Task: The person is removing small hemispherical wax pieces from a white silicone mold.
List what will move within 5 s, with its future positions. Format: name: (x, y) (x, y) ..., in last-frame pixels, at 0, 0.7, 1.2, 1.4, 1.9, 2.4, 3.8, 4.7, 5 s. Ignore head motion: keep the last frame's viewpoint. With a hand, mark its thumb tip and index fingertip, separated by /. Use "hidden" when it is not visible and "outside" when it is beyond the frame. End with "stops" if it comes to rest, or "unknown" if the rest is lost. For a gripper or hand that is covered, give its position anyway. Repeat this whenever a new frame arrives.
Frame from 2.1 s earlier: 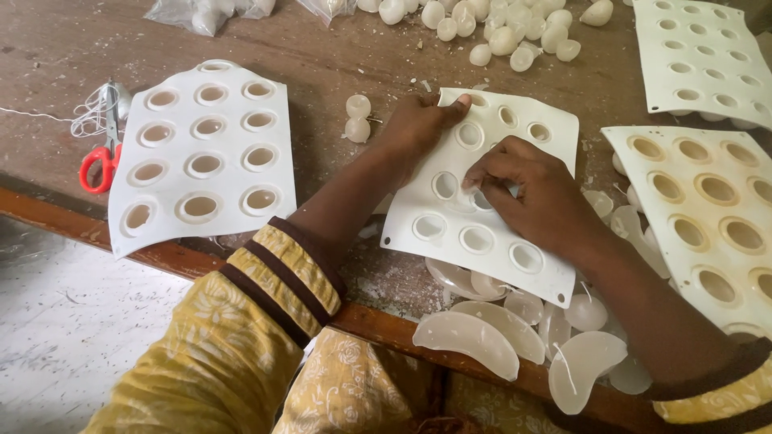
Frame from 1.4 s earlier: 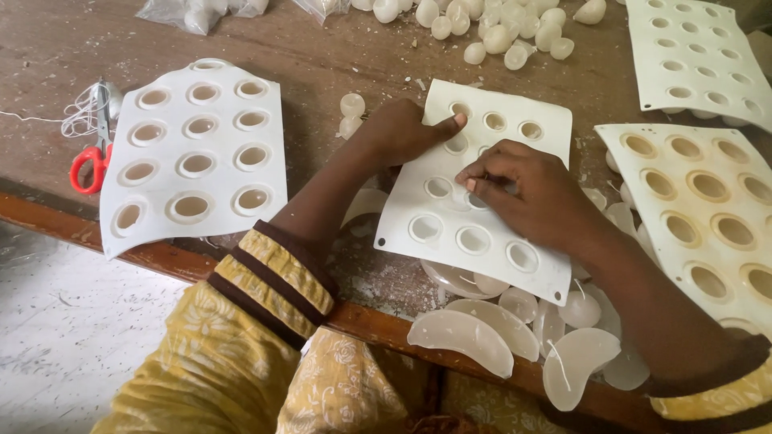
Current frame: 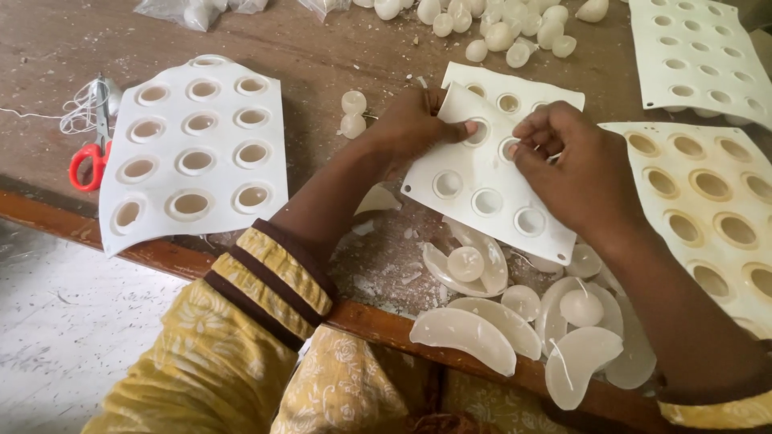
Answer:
white silicone mold with round cavities: (495, 163) (490, 155) (489, 155) (488, 154) (484, 152) (488, 145) (488, 146) (482, 147) (477, 145)
left hand: (477, 129)/(467, 124) (473, 115)/(474, 118) (466, 109)/(459, 124) (472, 109)/(475, 123) (481, 115)/(475, 135) (465, 156)/(465, 129) (469, 157)/(460, 132) (456, 166)/(462, 142) (457, 152)/(463, 138)
right hand: (513, 151)/(524, 138) (507, 137)/(508, 147) (502, 143)/(503, 148) (500, 146)/(499, 149) (495, 135)/(489, 153) (482, 153)/(486, 149) (494, 144)/(514, 134) (478, 170)/(475, 136) (476, 163)/(467, 145)

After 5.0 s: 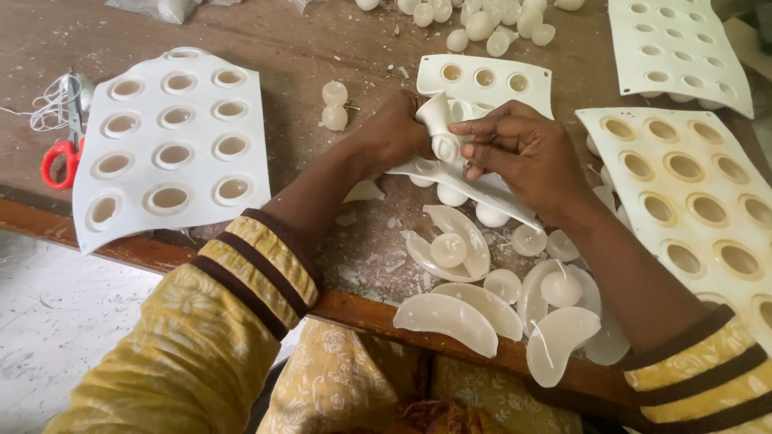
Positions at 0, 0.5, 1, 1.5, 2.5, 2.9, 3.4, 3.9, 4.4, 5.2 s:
left hand: (448, 143)/(453, 129) (440, 146)/(440, 120) (449, 155)/(460, 126) (458, 157)/(436, 140) (460, 164)/(457, 112) (457, 149)/(453, 104) (476, 133)/(467, 118) (468, 122)/(455, 102) (466, 123)/(463, 117) (459, 121)/(462, 111)
right hand: (467, 153)/(458, 135) (455, 169)/(451, 133) (469, 156)/(470, 114) (471, 131)/(479, 113) (478, 164)/(494, 152) (478, 142)/(491, 151) (482, 139)/(482, 141) (503, 114)/(489, 120) (501, 112)/(492, 124) (476, 140)/(491, 132)

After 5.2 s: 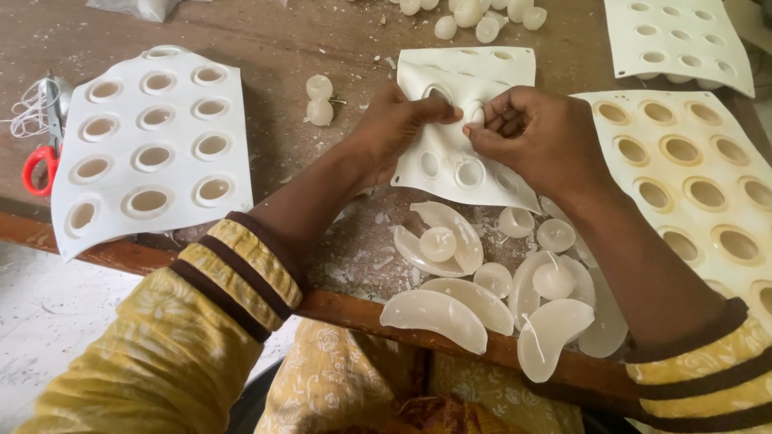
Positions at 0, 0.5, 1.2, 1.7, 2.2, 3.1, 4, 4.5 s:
left hand: (452, 117)/(456, 107) (457, 114)/(455, 101) (452, 139)/(422, 108) (447, 144)/(426, 102) (457, 127)/(434, 75) (463, 113)/(420, 58) (433, 173)/(427, 132) (437, 155)/(441, 130)
right hand: (471, 136)/(486, 128) (466, 148)/(485, 124) (464, 153)/(477, 115) (465, 138)/(478, 127) (503, 126)/(493, 104) (487, 162)/(456, 160) (467, 166)/(468, 144) (468, 161)/(472, 141)

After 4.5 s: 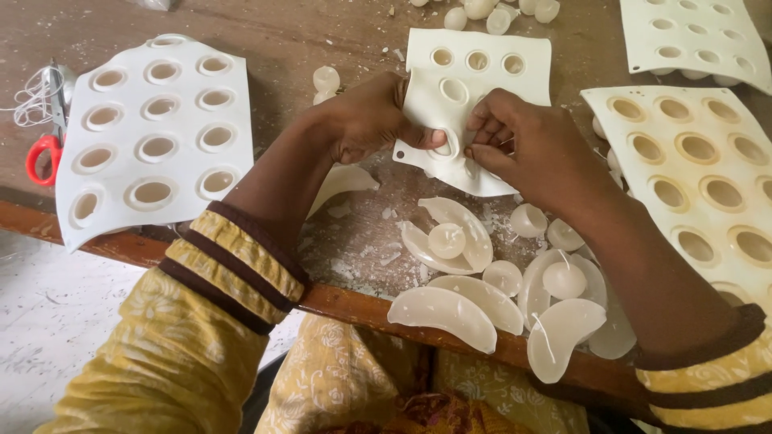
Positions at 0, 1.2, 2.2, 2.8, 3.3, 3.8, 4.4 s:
white silicone mold with round cavities: (466, 111) (462, 104) (464, 115) (460, 112) (451, 103) (451, 115) (450, 119)
left hand: (441, 147)/(446, 122) (439, 117)/(434, 93) (444, 107)/(430, 91) (438, 110)/(413, 74) (426, 96)/(399, 56) (432, 104)/(408, 57) (423, 93)/(398, 81)
right hand: (473, 153)/(478, 133) (469, 136)/(467, 116) (496, 139)/(489, 126) (514, 140)/(489, 141) (514, 140)/(497, 145) (528, 138)/(505, 134) (508, 149)/(484, 150)

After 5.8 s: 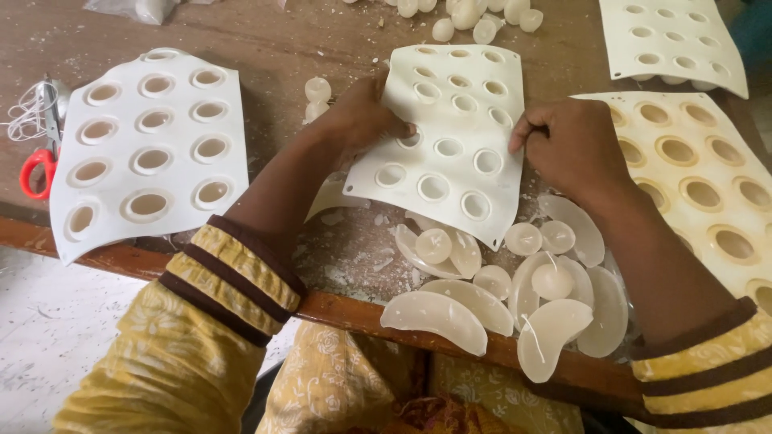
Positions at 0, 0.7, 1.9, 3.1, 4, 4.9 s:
white silicone mold with round cavities: (451, 137) (451, 154) (458, 159) stops
left hand: (413, 135)/(402, 77) (424, 78)/(429, 110) (457, 107)/(452, 107) (444, 97)/(434, 97) (440, 114)/(449, 107) (455, 91)/(442, 98)
right hand: (533, 139)/(515, 142) (468, 174)/(473, 153) (476, 120)/(483, 104) (472, 130)/(479, 102) (472, 132)/(476, 100) (497, 92)/(481, 118)

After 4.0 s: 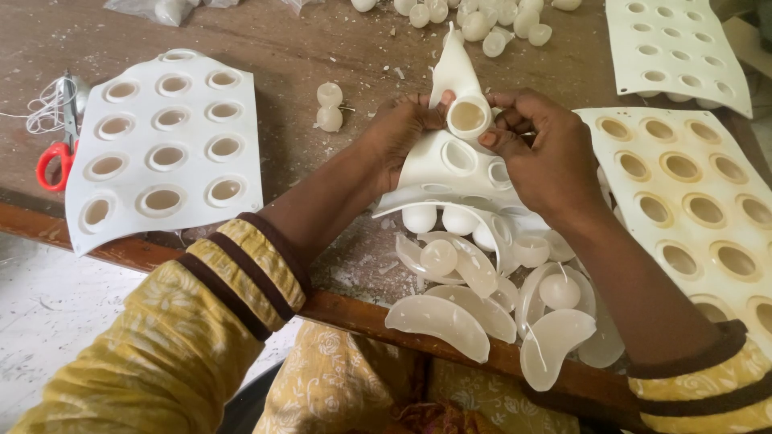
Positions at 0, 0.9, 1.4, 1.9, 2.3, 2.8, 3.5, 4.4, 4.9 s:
left hand: (449, 118)/(458, 112) (465, 97)/(451, 103) (472, 102)/(463, 109) (472, 89)/(471, 103) (472, 132)/(459, 124) (475, 163)/(465, 135) (459, 116)/(455, 94) (419, 105)/(419, 110) (435, 112)/(426, 102)
right hand: (480, 137)/(486, 106) (508, 99)/(491, 124) (511, 114)/(499, 120) (486, 112)/(489, 102) (491, 112)/(488, 97) (497, 108)/(493, 115) (483, 132)/(496, 107) (434, 116)/(448, 104) (457, 104)/(459, 92)

